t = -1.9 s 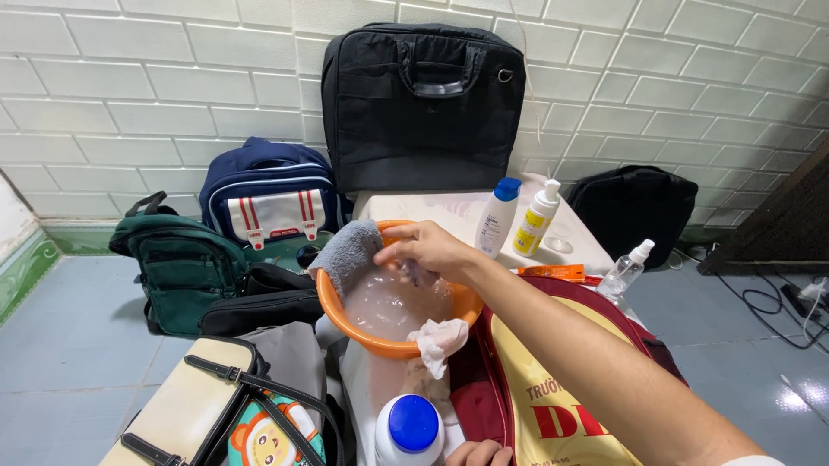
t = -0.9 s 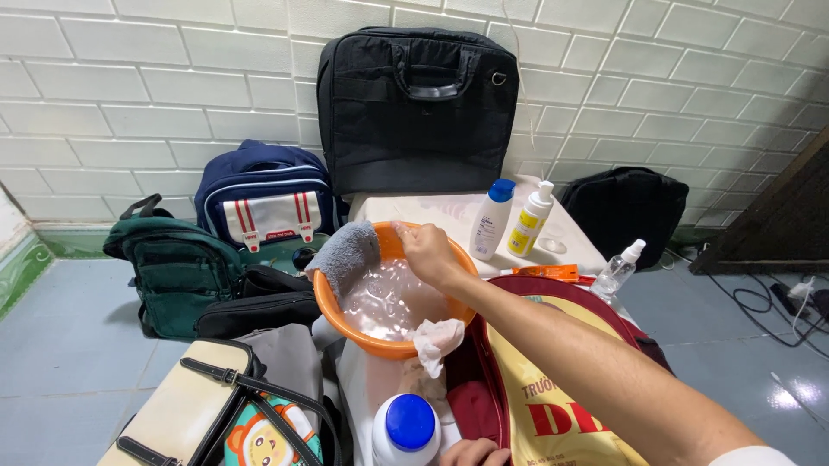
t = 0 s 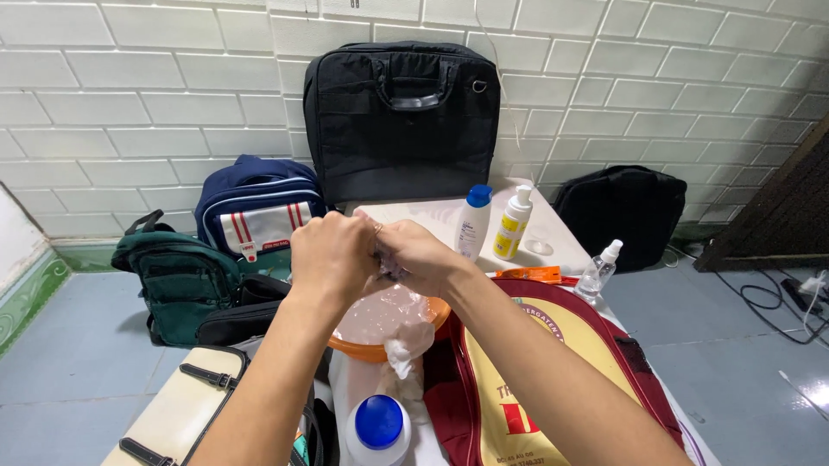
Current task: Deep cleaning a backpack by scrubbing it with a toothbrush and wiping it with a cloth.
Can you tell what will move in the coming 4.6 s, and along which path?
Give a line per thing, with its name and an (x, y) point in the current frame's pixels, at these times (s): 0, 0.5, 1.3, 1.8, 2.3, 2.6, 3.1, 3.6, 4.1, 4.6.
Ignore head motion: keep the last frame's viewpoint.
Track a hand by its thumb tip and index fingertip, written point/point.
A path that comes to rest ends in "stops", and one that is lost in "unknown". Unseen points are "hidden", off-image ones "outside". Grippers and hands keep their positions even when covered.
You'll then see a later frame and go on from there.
gray and lilac cloth: (387, 263) hidden hidden (380, 274) (393, 258) (403, 286) (596, 338) (563, 366) (534, 347) (538, 369)
pale pink and gray cloth: hidden hidden hidden hidden (340, 286) (353, 286) (531, 315) (491, 372) (503, 401) (362, 330)
left hand: (365, 230)/(355, 250) (357, 256)/(343, 256) (336, 262)/(336, 263) (378, 283)/(349, 261) (353, 310)/(348, 294) (379, 311)/(369, 272) (526, 325)/(514, 353) (547, 432)/(516, 373) (526, 448)/(523, 431) (353, 317)/(346, 300)
right hand: (363, 216)/(364, 252) (362, 204)/(375, 242) (367, 231)/(380, 258) (343, 239)/(361, 269) (399, 269)/(382, 245) (418, 288)/(402, 266) (588, 298)/(583, 298) (551, 410)/(546, 360) (534, 399)/(511, 359) (542, 413)/(518, 380)

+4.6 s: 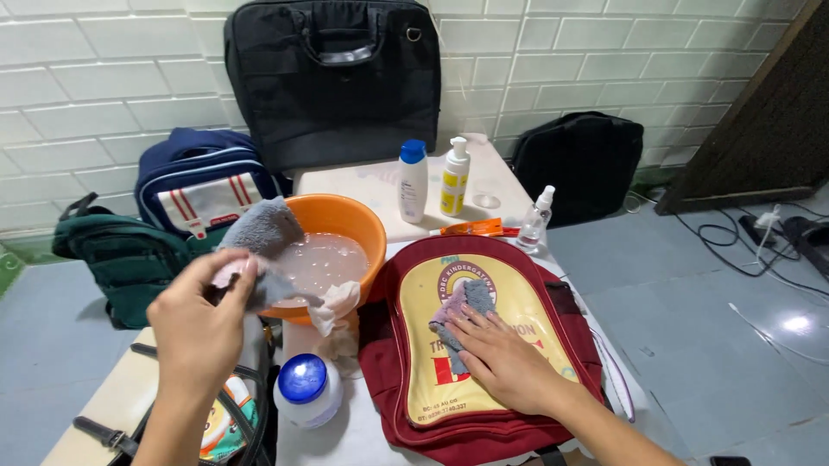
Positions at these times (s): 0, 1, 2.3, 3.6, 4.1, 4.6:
gray and lilac cloth: (464, 313) (466, 323) (550, 365) (401, 287) (411, 282) (426, 352)
pale pink and gray cloth: (266, 283) (255, 315) stops
left hand: (253, 270)/(248, 255) (467, 443)/(416, 398) (463, 442)/(418, 407) (459, 439)/(415, 401) (461, 435)/(410, 396) (411, 401)/(405, 401)
right hand: (464, 353)/(447, 325) (465, 362)/(451, 331) (535, 413)/(535, 377) (393, 307)/(394, 315) (392, 308)/(398, 309) (397, 405)/(406, 371)

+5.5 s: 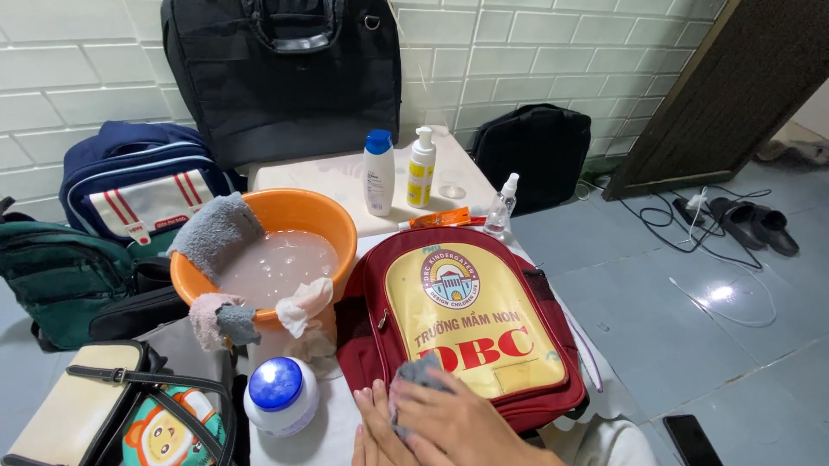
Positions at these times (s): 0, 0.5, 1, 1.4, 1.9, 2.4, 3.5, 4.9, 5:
gray and lilac cloth: (420, 384) (395, 273) (378, 205) (429, 225) (522, 282) (484, 239) (488, 267) (431, 266) (430, 303)
left hand: (406, 415)/(365, 397) (448, 416)/(377, 395) (419, 366)/(415, 345) (440, 364)/(448, 344) (506, 406)/(422, 344) (502, 409)/(432, 348) (504, 415)/(417, 351) (505, 407)/(428, 349) (437, 359)/(430, 353)
right hand: (413, 443)/(391, 418) (398, 288)/(394, 269) (391, 218)/(378, 215) (439, 240)/(441, 246) (543, 313)/(531, 294) (479, 272)/(488, 238) (463, 310)/(472, 273) (420, 322)/(423, 272) (431, 366)/(420, 328)

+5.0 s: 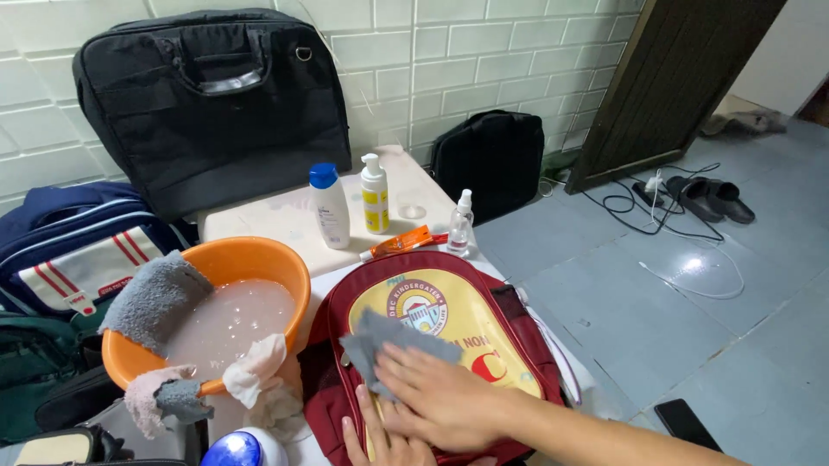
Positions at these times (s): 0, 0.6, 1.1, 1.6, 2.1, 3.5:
gray and lilac cloth: (389, 344) (397, 349) (418, 262) (359, 267) (475, 300) (649, 328)
left hand: (407, 399)/(399, 394) (414, 416)/(387, 392) (402, 408)/(394, 395) (473, 420)/(390, 391) (481, 445)/(385, 390) (519, 460)/(456, 372)
right hand: (394, 417)/(383, 372) (399, 425)/(382, 378) (412, 296)/(420, 263) (355, 292)/(358, 283) (476, 326)/(475, 332) (662, 319)/(631, 298)

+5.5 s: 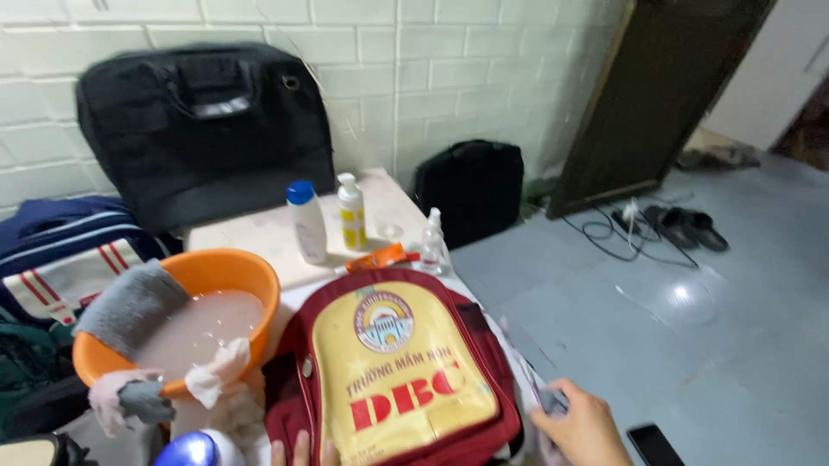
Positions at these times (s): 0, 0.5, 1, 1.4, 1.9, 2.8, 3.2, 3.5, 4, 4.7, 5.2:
gray and lilac cloth: (553, 403) (342, 226) (336, 222) (405, 405) (336, 451) (370, 451) outside (376, 456) outside outside (328, 369)
purple and white toothbrush: (525, 369) (302, 231) (308, 269) stops
right hand: (539, 411)/(547, 395) (344, 240)/(338, 225) (346, 214)/(348, 217) (453, 453)/(424, 430) outside outside outside outside outside outside (401, 428)/(393, 379)

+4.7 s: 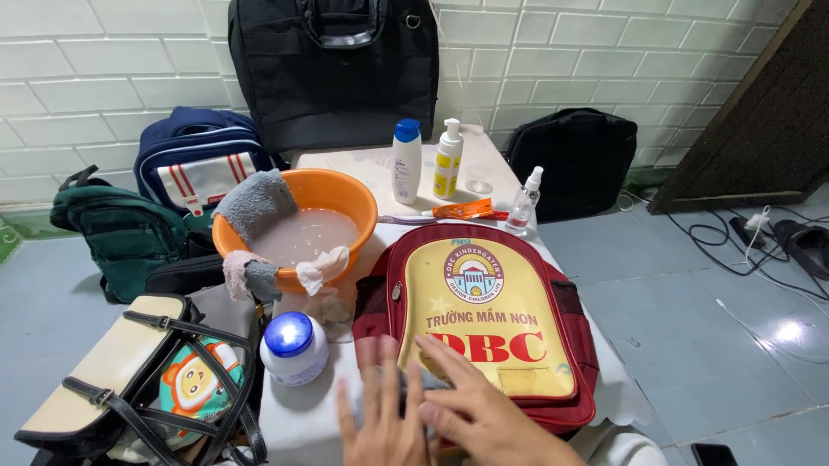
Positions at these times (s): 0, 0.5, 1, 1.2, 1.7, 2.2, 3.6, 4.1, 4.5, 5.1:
gray and lilac cloth: (408, 392) (411, 309) (409, 312) (413, 280) (410, 334) (424, 318) (412, 389) (383, 456) (375, 328) (372, 411)
left hand: (424, 408)/(414, 365) (396, 335)/(398, 291) (390, 323)/(393, 306) (403, 286)/(406, 273) (441, 366)/(407, 331) (433, 347)/(420, 312) (424, 416)/(403, 380) outside/(354, 436) (368, 329)/(348, 289) (408, 448)/(389, 416)
right hand: (421, 412)/(408, 414) (472, 375)/(471, 332) (456, 393)/(462, 341) (455, 395)/(461, 344) (456, 397)/(463, 345) (454, 392)/(466, 335) (449, 407)/(458, 346) stops

